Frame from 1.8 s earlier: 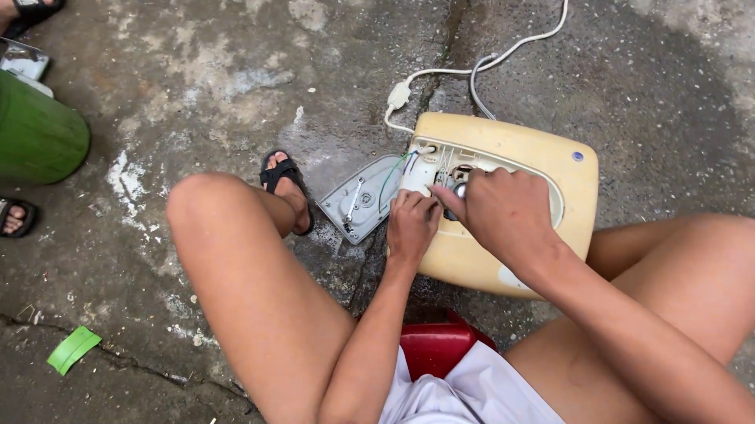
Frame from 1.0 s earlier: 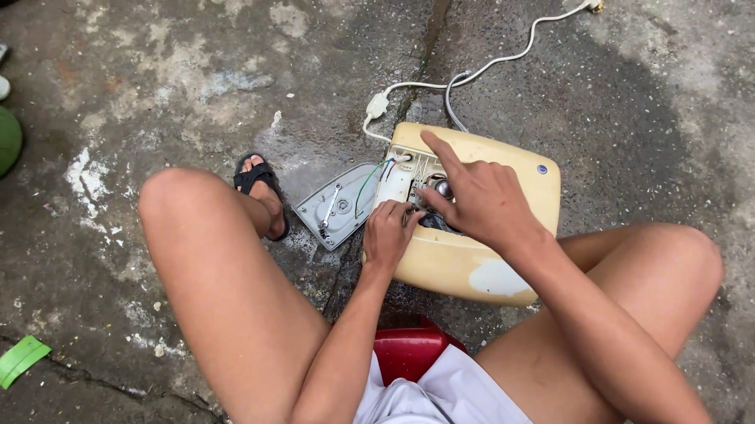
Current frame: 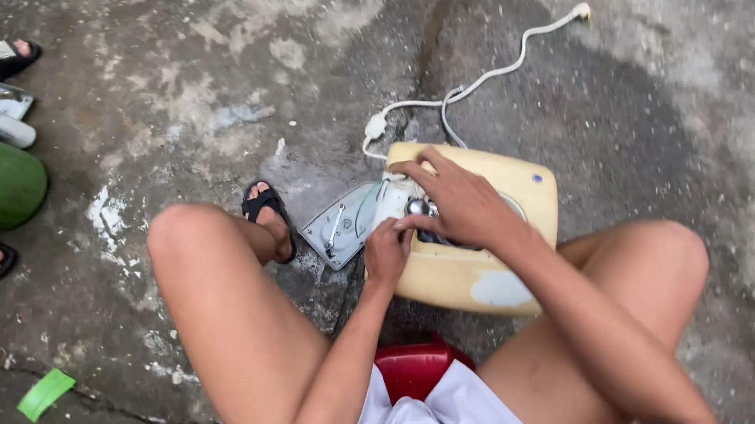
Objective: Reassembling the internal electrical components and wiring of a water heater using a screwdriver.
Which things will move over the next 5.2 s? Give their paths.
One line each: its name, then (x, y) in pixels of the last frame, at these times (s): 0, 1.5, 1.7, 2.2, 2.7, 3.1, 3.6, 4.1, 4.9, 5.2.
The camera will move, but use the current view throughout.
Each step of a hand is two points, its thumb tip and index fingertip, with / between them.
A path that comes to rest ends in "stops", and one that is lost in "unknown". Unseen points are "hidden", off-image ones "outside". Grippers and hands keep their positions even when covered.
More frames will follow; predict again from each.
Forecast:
grey and navy screwdriver: (418, 208) (420, 216) (419, 211) (434, 251) (539, 247) (568, 247) (540, 271) (519, 260) (534, 267) (527, 267)
green and yellow wire: (357, 214) (357, 214) (357, 214) (357, 214) (357, 217) (349, 227) (406, 239) (412, 241) (398, 238) (406, 246)
left hand: (410, 236)/(403, 240) (408, 236)/(406, 237) (409, 236)/(406, 236) (415, 237)/(415, 237) (362, 222)/(350, 213) (352, 214)/(359, 222) (392, 229)/(399, 223) (417, 238)/(412, 232) (438, 251)/(439, 251) (450, 250)/(450, 253)
right hand: (397, 232)/(401, 181) (407, 227)/(434, 213) (391, 218)/(438, 211) (410, 250)/(407, 236) (524, 242)/(521, 235) (542, 235)/(538, 229) (514, 246)/(522, 245) (504, 235)/(514, 235) (518, 238)/(525, 239) (512, 238)/(520, 239)

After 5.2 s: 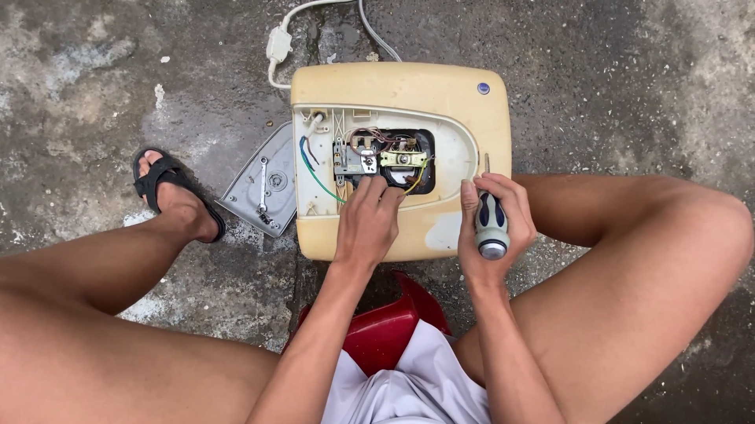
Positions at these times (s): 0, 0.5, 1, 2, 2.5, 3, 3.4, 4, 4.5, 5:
grey and navy screwdriver: (490, 214) (480, 209) (483, 198) (443, 182) (452, 184) (457, 180) (464, 178) stops
green and yellow wire: (342, 201) (368, 207) (375, 204) (391, 203) (400, 196) (401, 193) (414, 199) (414, 207) stops
left hand: (396, 195)/(396, 198) (421, 201)/(414, 215) (424, 192)/(422, 212) (384, 220)/(385, 228) (353, 182)/(333, 167) (265, 240)/(261, 237) (277, 226)/(269, 230) (266, 225)/(269, 222) (261, 229)/(256, 221) (239, 221)/(240, 222)
right hand: (468, 179)/(478, 179) (457, 174)/(465, 177) (460, 163)/(465, 166) (439, 184)/(433, 177) (453, 179)/(444, 177) (459, 190)/(442, 173) (465, 183)/(450, 174) (475, 188)/(447, 173) (464, 184)/(445, 174) (466, 189)/(446, 175)

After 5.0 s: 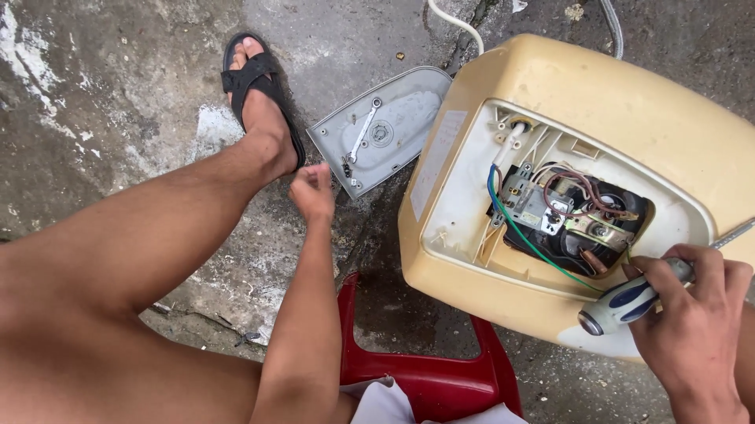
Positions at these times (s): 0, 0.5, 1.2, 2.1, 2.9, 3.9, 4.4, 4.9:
grey and navy screwdriver: (652, 285) (655, 287) (649, 290) (669, 299) outside outside outside outside
green and yellow wire: (546, 259) (542, 256) (536, 258) (522, 260) hidden hidden hidden (578, 332)
left hand: (328, 169)/(330, 171) (349, 191)/(350, 182) (353, 185)/(363, 179) (294, 84)/(291, 78) outside outside outside outside
right hand: (651, 291)/(636, 262) (649, 291)/(636, 268) (653, 291)/(637, 271) (654, 305)/(650, 284) outside outside outside outside/(747, 422)

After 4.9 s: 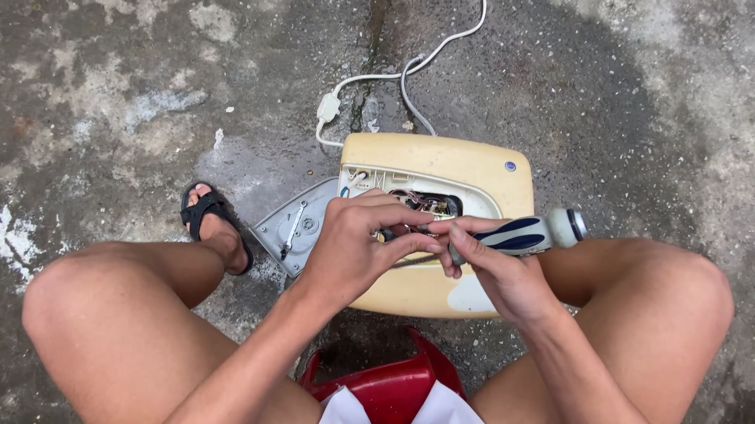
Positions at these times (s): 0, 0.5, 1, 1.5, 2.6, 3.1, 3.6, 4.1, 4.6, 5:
grey and navy screwdriver: (501, 239) (559, 214) (517, 223) (480, 269) (540, 284) (545, 264) (542, 238) (524, 236) (517, 228) (510, 216)
small metal screw: hidden hidden hidden hidden (440, 228) (457, 227) (453, 225) (450, 224) (452, 223) hidden
left hand: (440, 242)/(437, 216) (426, 207)/(428, 186) (424, 222)/(432, 211) (401, 230)/(406, 216) (440, 218)/(440, 221) (454, 217)/(461, 221) (462, 216)/(462, 224) (454, 217)/(463, 221) (453, 208)/(462, 212) (447, 226)/(442, 221)
right hand: (452, 226)/(428, 229) (505, 200)/(505, 216) (503, 235)/(496, 231) (482, 262)/(469, 242) (488, 252)/(485, 253) (495, 236)/(494, 236) (502, 208)/(502, 220) (490, 212)/(492, 219) (480, 207)/(486, 217) (469, 205)/(476, 211)

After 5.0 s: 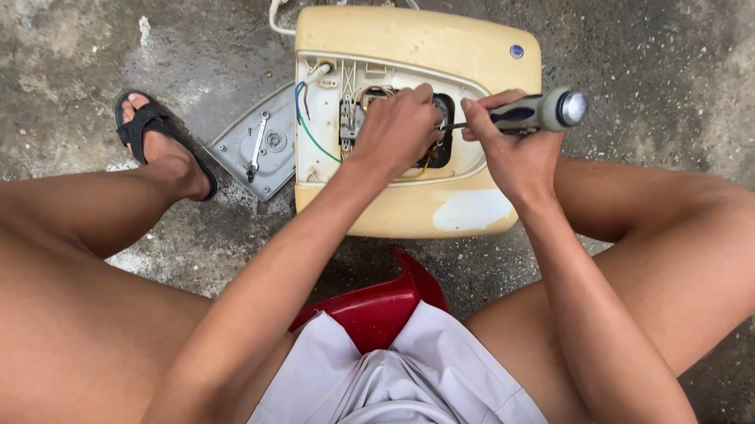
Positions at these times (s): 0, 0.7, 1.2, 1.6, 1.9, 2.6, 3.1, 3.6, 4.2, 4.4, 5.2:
grey and navy screwdriver: (517, 115) (515, 119) (512, 121) (504, 115) (507, 102) (498, 94) (495, 96) (496, 98) (494, 95) (492, 96) (507, 91)
green and yellow wire: (334, 158) (334, 158) (334, 158) (334, 158) (334, 158) (334, 158) (334, 158) (334, 158) (334, 158) (334, 158) (389, 163)
left hand: (436, 135)/(430, 128) (429, 132)/(429, 133) (417, 127)/(431, 123) (406, 133)/(430, 123) (407, 132)/(429, 125) (413, 135)/(424, 130) (445, 131)/(430, 132) (443, 131)/(430, 128) (444, 130)/(433, 127) (447, 132)/(432, 127) (442, 180)/(409, 184)
right hand: (465, 102)/(473, 111) (495, 123)/(536, 80) (516, 128)/(528, 91) (503, 85)/(547, 50) (516, 123)/(521, 60) (499, 105)/(504, 49) (494, 109)/(500, 58) (486, 123)/(498, 45) (472, 98)/(504, 38) (466, 90)/(504, 39) (481, 85)/(515, 49)

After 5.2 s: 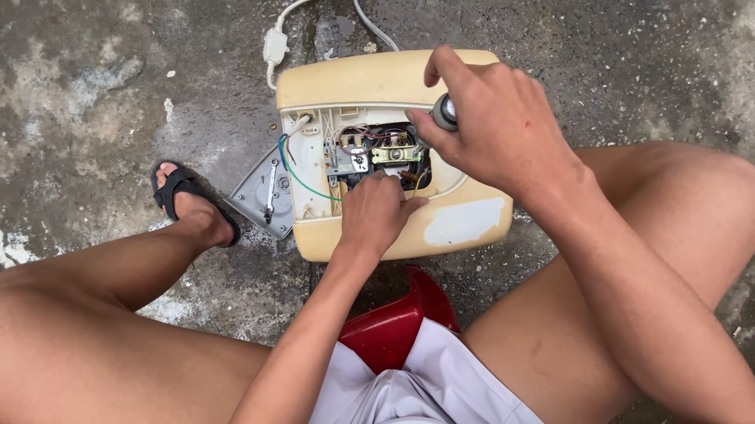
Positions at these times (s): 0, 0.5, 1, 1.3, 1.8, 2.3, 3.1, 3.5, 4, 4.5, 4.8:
grey and navy screwdriver: (441, 118) (445, 113) (442, 117) (441, 116) (439, 118) (435, 116) (430, 120) (428, 124) (428, 131) (437, 124) (435, 122)
green and yellow wire: (335, 199) (338, 198) (327, 191) (327, 183) (327, 167) (321, 183) (314, 195) (307, 200) (301, 204) stops
left hand: (422, 199)/(392, 207) (407, 185)/(396, 191) (400, 178)/(394, 181) (383, 181)/(386, 193) (380, 171)/(384, 177) (380, 182)/(391, 185) (390, 176)/(397, 183) (398, 172)/(400, 177) (398, 167)/(398, 172) stops
right hand: (417, 117)/(440, 82) (421, 111)/(444, 85) (424, 115)/(445, 89) (421, 114)/(442, 90) (418, 116)/(438, 91) (415, 116)/(437, 94) (412, 141)/(428, 81) (411, 99)/(443, 66) (417, 122)/(436, 67) (426, 132)/(435, 66) (414, 134)/(436, 64)

